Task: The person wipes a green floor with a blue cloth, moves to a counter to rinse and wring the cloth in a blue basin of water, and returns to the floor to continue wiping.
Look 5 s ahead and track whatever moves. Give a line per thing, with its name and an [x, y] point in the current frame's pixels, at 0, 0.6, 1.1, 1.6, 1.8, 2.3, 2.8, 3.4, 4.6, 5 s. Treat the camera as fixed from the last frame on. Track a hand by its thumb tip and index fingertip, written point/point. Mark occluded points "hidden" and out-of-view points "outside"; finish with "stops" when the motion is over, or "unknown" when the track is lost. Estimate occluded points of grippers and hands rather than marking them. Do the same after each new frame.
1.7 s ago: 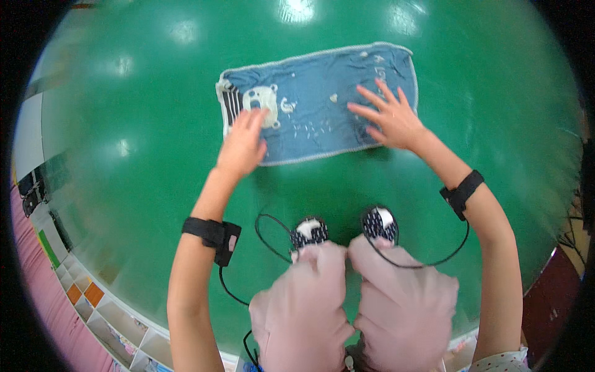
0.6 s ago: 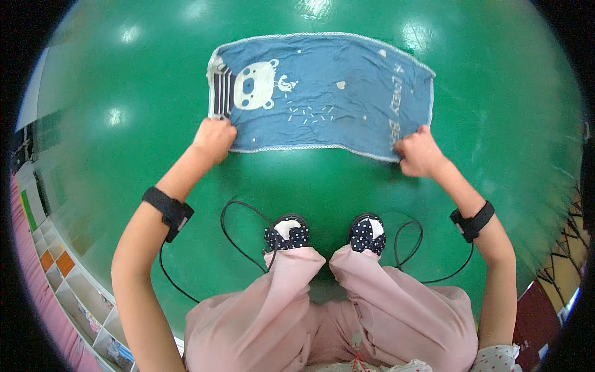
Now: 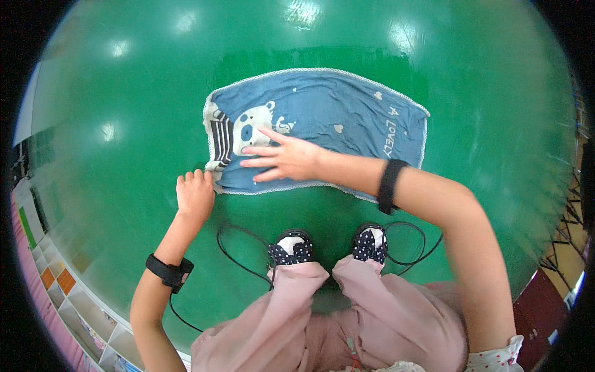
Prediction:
blue bear-print cloth: [318, 126] [388, 102] [457, 161] [458, 157] [415, 158] [249, 130] outside [486, 208] [260, 147] [319, 45]
left hand: [207, 187]/[205, 184] [240, 198]/[252, 169] [237, 193]/[254, 164] [240, 192]/[255, 164] [239, 191]/[253, 160] [210, 201]/[192, 171] [239, 201]/[236, 170] [266, 192]/[269, 163] [188, 236]/[182, 210] [199, 239]/[192, 210]
right hand: [280, 177]/[256, 179] [414, 67]/[418, 48] [474, 188]/[481, 183] [429, 183]/[454, 167] [372, 205]/[379, 172] [240, 186]/[218, 192] [305, 15]/[291, 4] [474, 209]/[482, 213] [266, 173]/[235, 175] [358, 27]/[348, 7]

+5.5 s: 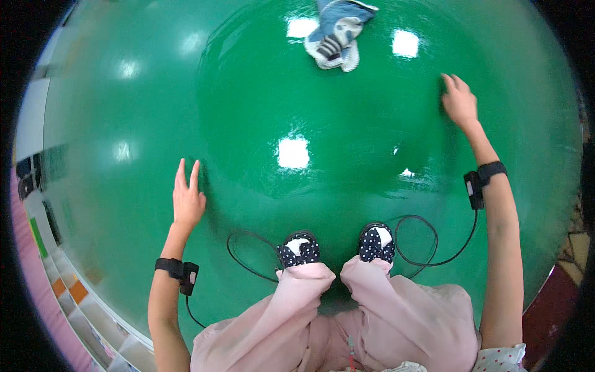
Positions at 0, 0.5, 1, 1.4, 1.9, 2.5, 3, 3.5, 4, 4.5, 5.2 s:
blue bear-print cloth: [338, 31] [329, 39] [313, 65] [306, 175] [316, 177] [120, 85] [229, 157] [232, 162] [291, 110] [413, 112] [306, 109]
left hand: [200, 191]/[200, 159] [225, 211]/[234, 184] [226, 186]/[224, 162] [301, 189]/[295, 129] [238, 143]/[243, 140] [83, 132]/[88, 120] [244, 240]/[236, 232] [223, 260]/[223, 247] [200, 298]/[196, 287] [217, 245]/[204, 228] [213, 228]/[198, 213]
right hand: [436, 85]/[431, 68] [311, 64]/[318, 61] [317, 89]/[316, 92] [309, 127]/[312, 131] [331, 128]/[316, 114] [227, 8]/[216, 9] [304, 208]/[304, 205] [239, 198]/[222, 193] [279, 88]/[264, 75] [411, 121]/[411, 103] [275, 165]/[249, 158]

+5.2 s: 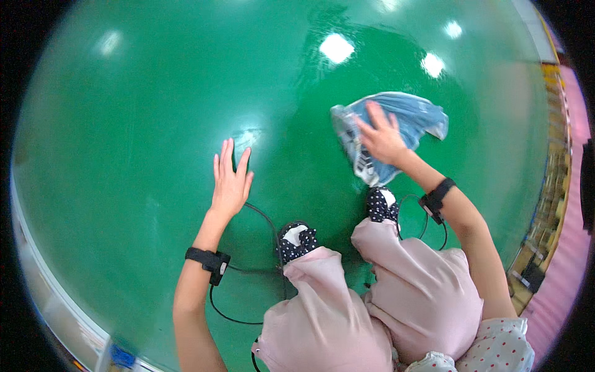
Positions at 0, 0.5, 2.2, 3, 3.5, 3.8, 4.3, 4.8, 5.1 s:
blue bear-print cloth: [390, 126] [289, 137] [449, 180] [347, 139] [333, 145] [314, 121] [313, 124] [310, 154] [306, 156]
left hand: [249, 169]/[246, 145] [225, 138]/[230, 113] [321, 98]/[327, 78] [283, 165]/[281, 143] [248, 134]/[248, 121] [227, 124]/[221, 102] [242, 169]/[240, 168] [217, 185]/[217, 175] [232, 178]/[240, 145]
right hand: [350, 147]/[337, 128] [256, 153]/[235, 148] [445, 184]/[450, 186] [337, 159]/[324, 141] [382, 143]/[382, 119] [375, 147]/[374, 127] [369, 149]/[369, 144] [374, 130]/[371, 123] [370, 116]/[368, 107]

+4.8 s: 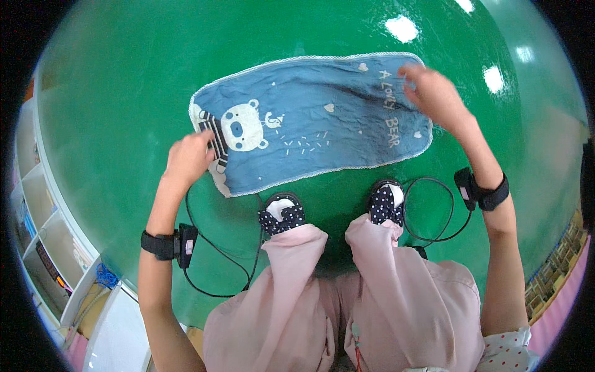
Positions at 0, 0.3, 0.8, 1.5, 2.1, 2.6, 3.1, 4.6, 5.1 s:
blue bear-print cloth: [313, 118] [310, 120] [312, 120] [311, 113] [309, 103] [311, 42] [489, 102] [216, 121] [452, 21]
left hand: [209, 153]/[210, 142] [223, 145]/[230, 110] [231, 147]/[231, 111] [258, 152]/[250, 119] [233, 94]/[234, 72] [277, 38]/[276, 14] [281, 86]/[285, 58] [174, 225]/[164, 214] [162, 249]/[151, 238]
right hand: [404, 95]/[401, 85] [403, 74]/[402, 61] [413, 48]/[414, 39] [370, 107]/[357, 85] [280, 139]/[257, 132] [290, 3]/outside [504, 141]/[511, 142] [232, 132]/[209, 140] [474, 51]/[469, 38]

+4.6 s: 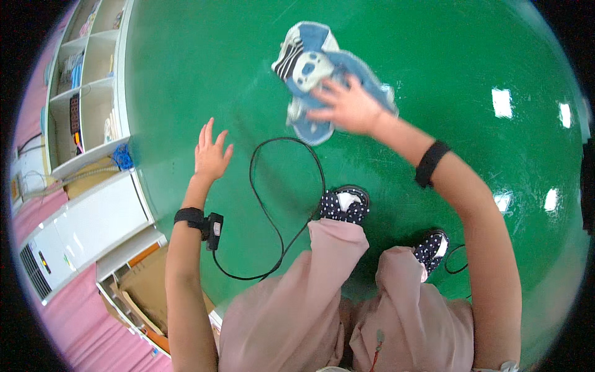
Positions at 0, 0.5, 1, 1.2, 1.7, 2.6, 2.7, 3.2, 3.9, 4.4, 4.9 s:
blue bear-print cloth: [330, 82] [555, 135] [492, 299] [517, 268] [361, 87] [301, 42] [304, 16] [505, 12] outside [240, 71] outside
left hand: [226, 149]/[222, 133] [198, 162]/[193, 147] [257, 169]/[251, 170] [269, 136]/[255, 123] [286, 143]/[269, 126] [251, 115]/[250, 98] [244, 102]/[246, 83] [262, 105]/[264, 81] [251, 102]/[247, 80] [234, 94]/[221, 79] [167, 175]/[166, 153]
right hand: [339, 101]/[315, 94] [556, 172]/[559, 159] [490, 291]/[501, 290] [515, 244]/[533, 239] [364, 157]/[329, 147] [282, 43]/[269, 25] [288, 12]/outside unknown

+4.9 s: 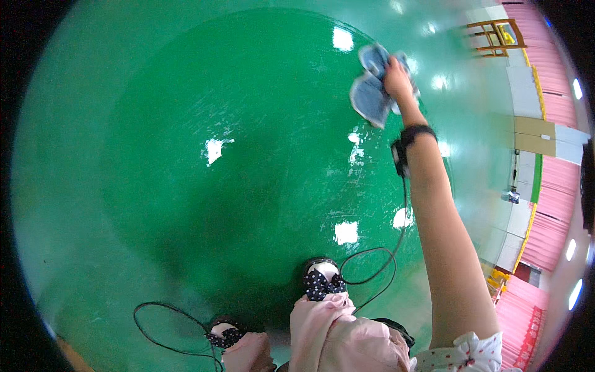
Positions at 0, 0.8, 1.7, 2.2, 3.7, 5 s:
blue bear-print cloth: [382, 86] [406, 122] [211, 120] [335, 52] [139, 226] [139, 226]
left hand: outside/[112, 354] [160, 352]/[154, 337] [202, 251]/[202, 253] [173, 229]/[182, 213] [167, 293]/[100, 260] [230, 354]/[118, 251]
right hand: [393, 74]/[396, 65] [410, 108]/[415, 99] [181, 132]/[161, 147] [365, 42]/[366, 42] [165, 311]/[158, 299] [218, 348]/[191, 347]

